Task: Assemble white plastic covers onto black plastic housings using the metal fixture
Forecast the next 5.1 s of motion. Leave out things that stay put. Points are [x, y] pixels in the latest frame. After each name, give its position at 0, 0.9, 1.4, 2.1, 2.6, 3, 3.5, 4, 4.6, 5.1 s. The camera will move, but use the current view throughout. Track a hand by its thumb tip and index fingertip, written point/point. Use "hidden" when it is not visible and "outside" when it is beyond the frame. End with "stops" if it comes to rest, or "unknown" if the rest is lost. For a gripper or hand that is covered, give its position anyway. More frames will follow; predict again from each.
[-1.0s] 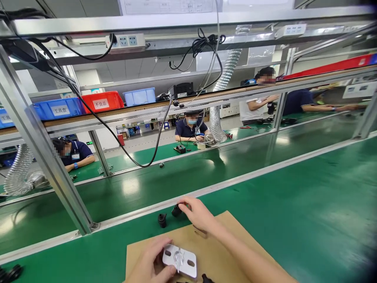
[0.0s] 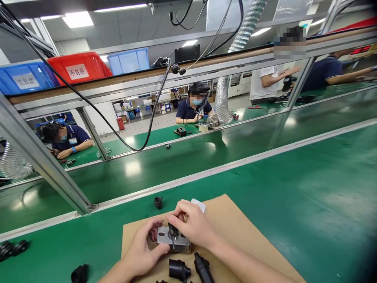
slotted metal fixture plate: [173, 239] [171, 242] [172, 242] [171, 234] [171, 234] [165, 236] [164, 236] [167, 237] stops
square silver-white block: [199, 206] [199, 206] [199, 206] [191, 206] [183, 204] [168, 224] [168, 225] [167, 231] [171, 229] [173, 232]
right hand: [190, 211]/[201, 218] [198, 231]/[188, 218] [195, 232]/[185, 219] [219, 217]/[209, 193] [206, 210]/[200, 189] [192, 234]/[184, 208] [193, 238]/[186, 211] [196, 244]/[181, 215] [194, 244]/[184, 209] [198, 253]/[184, 211]

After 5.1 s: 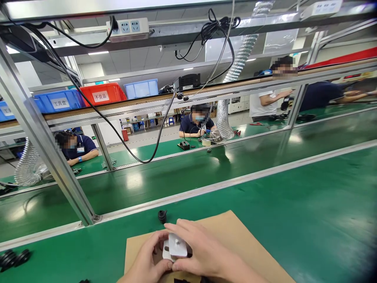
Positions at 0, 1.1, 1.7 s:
right hand: [204, 271]/[190, 223] [205, 273]/[190, 227] [203, 262]/[189, 228]

